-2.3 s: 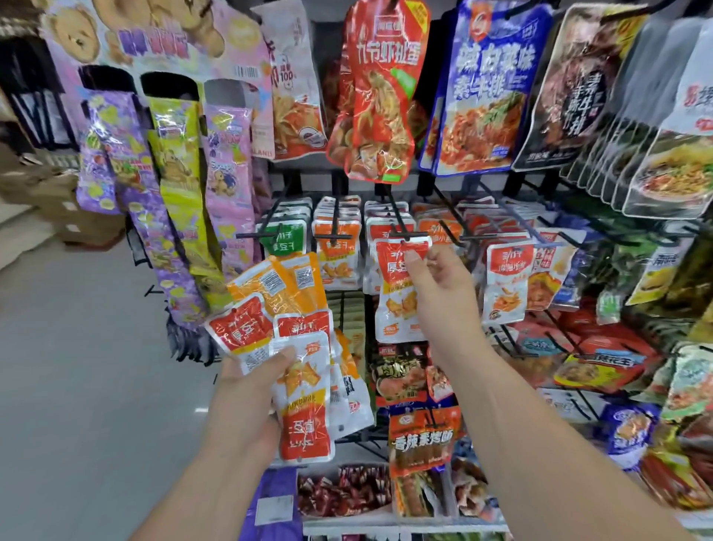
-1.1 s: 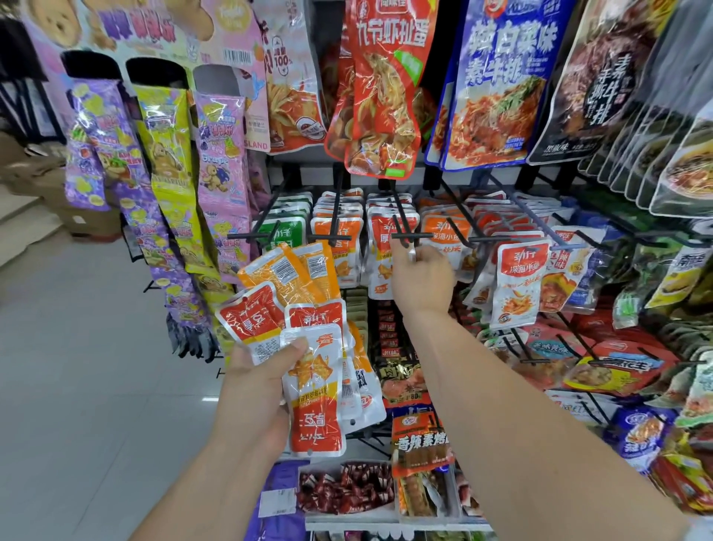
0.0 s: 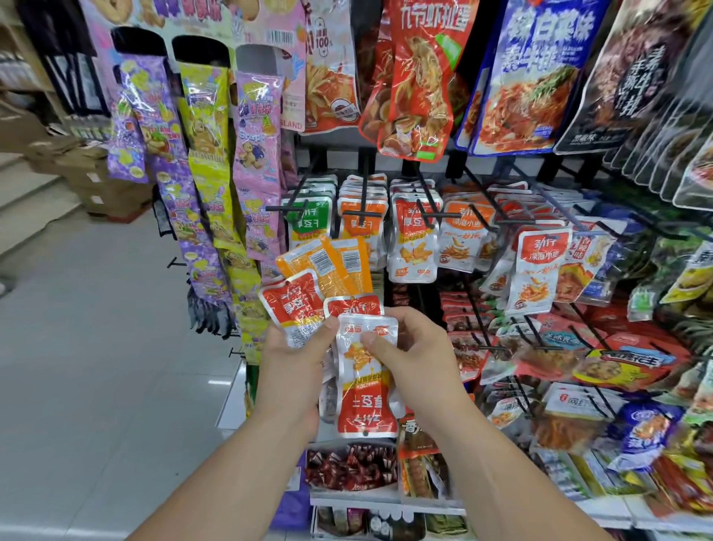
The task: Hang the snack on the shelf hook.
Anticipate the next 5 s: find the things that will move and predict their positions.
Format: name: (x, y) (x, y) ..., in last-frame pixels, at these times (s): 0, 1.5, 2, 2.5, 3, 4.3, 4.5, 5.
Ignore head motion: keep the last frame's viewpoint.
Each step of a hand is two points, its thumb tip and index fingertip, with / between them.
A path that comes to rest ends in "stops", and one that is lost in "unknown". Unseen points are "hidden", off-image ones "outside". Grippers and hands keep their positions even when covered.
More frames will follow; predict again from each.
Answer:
red and white tofu snack packet: (365, 375) (411, 328) (422, 331) (417, 341) (418, 347) (422, 276) stops
red and white tofu snack packet: (352, 308) (364, 374) (389, 378) (387, 371) (384, 369) (367, 341) (366, 339) (373, 337)
red and white tofu snack packet: (297, 315) (302, 321) (328, 314) (330, 309) (329, 305) (306, 290) (304, 289) (312, 283)
orange and white konjac snack packet: (319, 276) (330, 287) (357, 281) (358, 275) (360, 272) (333, 255) (331, 253) (340, 251)
orange and white konjac snack packet: (354, 269) (360, 284) (385, 280) (391, 277) (390, 272) (367, 252) (365, 251) (374, 247)
bunch of red and orange snack packets: (329, 357) (335, 364) (356, 359) (359, 358) (356, 353) (340, 335) (339, 334) (345, 329)
left hand: (335, 318)/(318, 306) (341, 329)/(320, 313) (362, 324)/(344, 312) (368, 323)/(352, 303) (366, 317)/(347, 296) (346, 301)/(327, 284) (343, 301)/(324, 282) (353, 293)/(331, 279)
right hand: (365, 331)/(369, 316) (433, 310)/(448, 339) (451, 315)/(470, 296) (401, 335)/(425, 306) (400, 332)/(440, 350) (437, 241)/(440, 270) (440, 243)/(450, 280) (440, 244)/(446, 280)

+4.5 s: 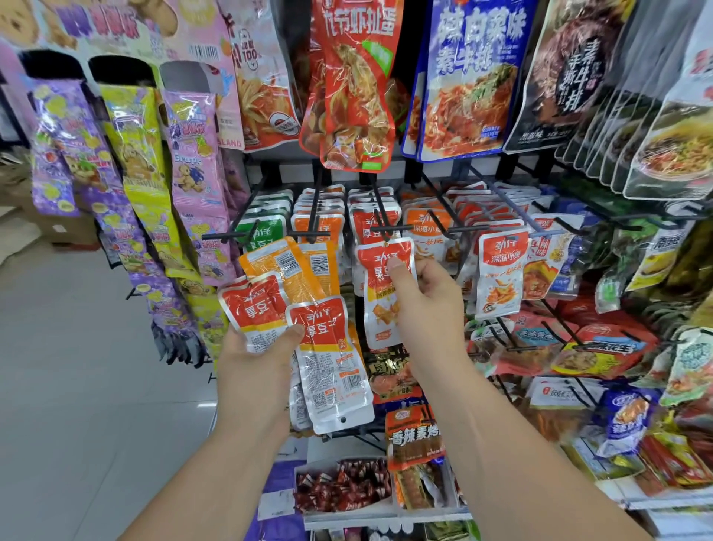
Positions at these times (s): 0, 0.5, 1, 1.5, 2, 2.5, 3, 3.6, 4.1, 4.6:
red and white tofu snack packet: (385, 292) (398, 289) (393, 285) (380, 263) (373, 248) (369, 254) (358, 251) stops
red and white tofu snack packet: (330, 364) (337, 360) (336, 359) (332, 360) (333, 363) (327, 372) (352, 376) (390, 354) (371, 372) (378, 313)
red and white tofu snack packet: (258, 317) (266, 310) (265, 310) (259, 312) (260, 316) (254, 324) (272, 334) (286, 343) (292, 336) (284, 329)
orange and white konjac snack packet: (285, 276) (294, 272) (293, 271) (287, 271) (289, 274) (282, 280) (300, 293) (323, 321) (326, 310) (317, 302)
orange and white konjac snack packet: (322, 269) (331, 265) (330, 264) (325, 265) (326, 266) (321, 272) (337, 284) (348, 300) (352, 288) (338, 271)
bunch of red and orange snack packets: (301, 361) (307, 355) (305, 354) (300, 356) (299, 359) (292, 369) (318, 389) (335, 393) (336, 387) (349, 380)
left hand: (303, 325)/(280, 307) (312, 315)/(287, 303) (310, 316)/(287, 299) (305, 317)/(281, 300) (306, 324)/(281, 307) (299, 331)/(275, 314) (315, 340)/(292, 322) (320, 347)/(302, 328) (326, 341)/(307, 320) (321, 329)/(298, 315)
right hand: (398, 255)/(413, 292) (397, 256)/(408, 292) (393, 252)/(415, 294) (389, 237)/(410, 270) (376, 243)/(396, 265) (387, 263)/(406, 264) (331, 345)/(352, 341) (371, 319)/(375, 325) (350, 336)/(363, 332) (373, 273)/(368, 277)

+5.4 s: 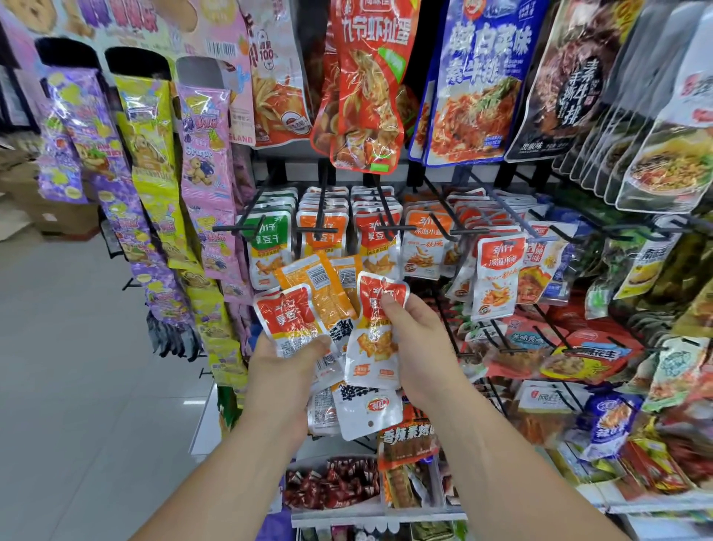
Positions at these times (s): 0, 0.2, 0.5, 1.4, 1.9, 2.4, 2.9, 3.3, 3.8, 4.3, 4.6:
red and white tofu snack packet: (375, 331) (384, 314) (386, 295) (375, 255) (370, 247) stops
red and white tofu snack packet: (294, 332) (290, 335) (276, 332) (266, 328) (306, 329) (311, 343) (310, 350) (326, 360) (344, 357) (403, 351) (407, 338)
orange and white konjac snack packet: (326, 306) (323, 308) (311, 307) (303, 305) (340, 297) (341, 299) (295, 302) (292, 314) (300, 330) (315, 340) (322, 333)
orange and white konjac snack packet: (349, 279) (344, 281) (333, 280) (326, 277) hidden hidden hidden hidden hidden hidden hidden
bunch of red and orange snack packets: (348, 385) (352, 381) (341, 374) (330, 371) (347, 389) (323, 399) (277, 398) (295, 404) (313, 412) (321, 400) (328, 393)
left hand: (331, 332)/(306, 317) (327, 331)/(302, 322) (316, 333)/(293, 319) (304, 332)/(282, 319) (332, 341)/(320, 307) (288, 326)/(294, 315) (272, 326)/(267, 313) (290, 321)/(283, 313) (303, 333)/(292, 315) (317, 320)/(297, 309) (323, 311)/(298, 297)
right hand: (383, 295)/(370, 295) (389, 276)/(381, 291) (397, 250)/(393, 279) (379, 240)/(394, 254) (305, 326)/(343, 283) (314, 322)/(348, 268) (291, 342)/(313, 305) (307, 352)/(302, 335) (335, 336)/(331, 322) (392, 307)/(387, 291) (410, 286)/(387, 300)

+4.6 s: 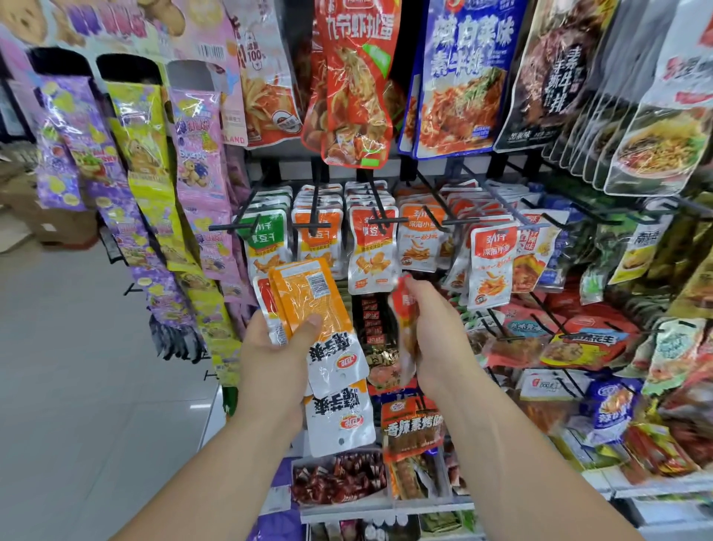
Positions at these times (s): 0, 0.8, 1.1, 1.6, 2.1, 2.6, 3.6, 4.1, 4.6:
red and white tofu snack packet: (404, 329) (384, 276) (382, 277) (374, 251) (372, 245) (384, 239) stops
orange and white konjac snack packet: (321, 327) (308, 314) (309, 310) (305, 306) (305, 311) (317, 321) (224, 318) (86, 332) outside
bunch of red and orange snack packets: (329, 386) (319, 372) (320, 366) (315, 362) (314, 367) (325, 389) (222, 396) (51, 415) outside
left hand: (320, 306)/(296, 293) (304, 305)/(291, 299) (304, 300)/(290, 288) (299, 300)/(287, 286) (298, 301)/(287, 290) (314, 314)/(305, 299) (204, 326)/(196, 296) (48, 337)/(54, 311) outside
right hand: (405, 278)/(384, 293) (385, 235)/(383, 253) (384, 235)/(390, 260) (375, 225)/(399, 258) (368, 245)/(388, 253) (310, 315)/(327, 300) (220, 306)/(259, 245) (144, 355)/(88, 336) (27, 312)/(17, 297)

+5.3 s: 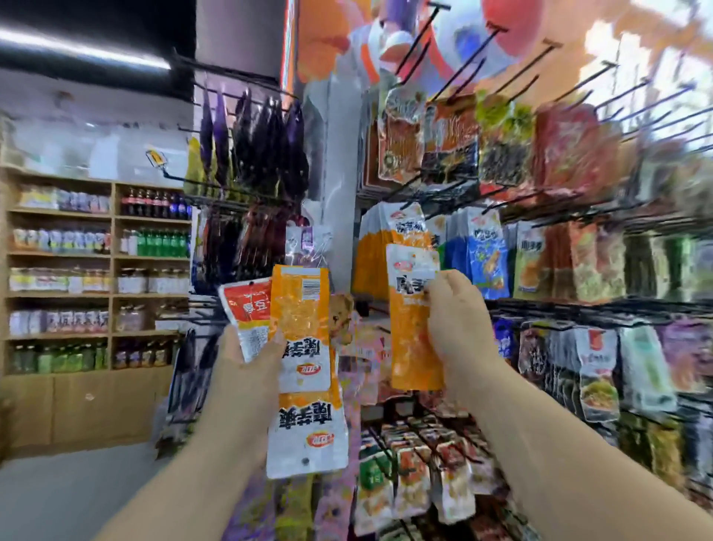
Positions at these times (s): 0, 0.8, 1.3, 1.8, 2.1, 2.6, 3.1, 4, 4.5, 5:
orange and white konjac snack packet: (416, 317) (412, 242) (415, 236) (415, 245) (412, 243) (409, 247) (402, 249) (404, 251) (412, 247) (412, 247)
orange and white konjac snack packet: (301, 328) (357, 264) (356, 268) (353, 271) (354, 273) (359, 274) (354, 280) (363, 277) (351, 276) (357, 280)
bunch of red and orange snack packets: (301, 393) (359, 318) (358, 321) (355, 327) (354, 329) (359, 329) (354, 335) (360, 333) (348, 330) (325, 319)
left hand: (282, 329)/(279, 313) (339, 262)/(338, 252) (338, 267)/(337, 255) (334, 270)/(333, 256) (335, 272)/(332, 257) (340, 273)/(336, 254) (335, 279)/(332, 264) (346, 279)/(345, 264) (338, 277)/(329, 261) (328, 283)/(319, 258)
right hand: (429, 275)/(421, 295) (418, 197)/(422, 217) (427, 184)/(439, 216) (426, 191)/(440, 225) (421, 189)/(434, 224) (416, 196)/(427, 225) (382, 246)/(406, 213) (401, 237)/(408, 210) (376, 322)/(347, 292) (364, 307)/(341, 293)

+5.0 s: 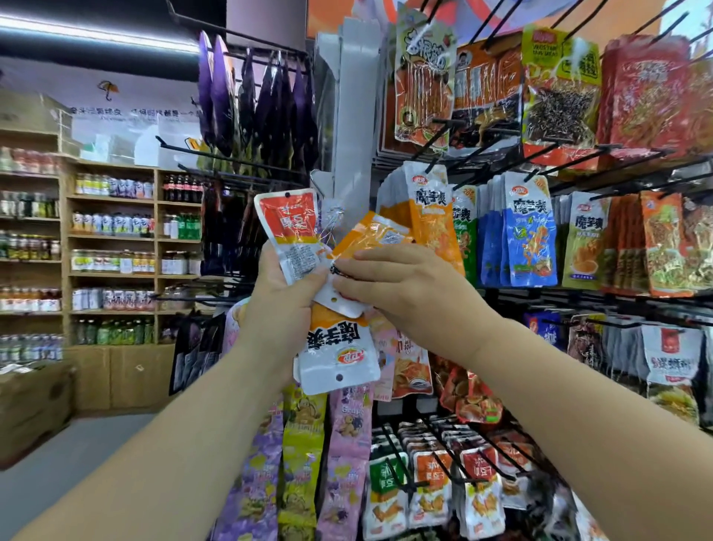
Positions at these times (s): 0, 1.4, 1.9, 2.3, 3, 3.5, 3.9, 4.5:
orange and white konjac snack packet: (362, 259) (413, 313) (454, 229) (432, 218) (424, 225) (413, 221) stops
bunch of red and orange snack packets: (320, 305) (315, 323) (367, 265) (361, 264) (364, 274) (357, 281) (359, 281) (368, 277)
left hand: (324, 262)/(313, 230) (317, 279)/(307, 255) (371, 221)/(362, 196) (364, 219)/(359, 195) (366, 231)/(361, 206) (357, 239)/(353, 211) (360, 239)/(355, 208) (370, 238)/(366, 208)
right hand: (371, 291)/(342, 274) (421, 268)/(415, 280) (461, 164)/(480, 197) (437, 160)/(467, 185) (417, 190)/(442, 171) (385, 226)/(421, 172) (389, 228)/(405, 175) (390, 242)/(385, 199)

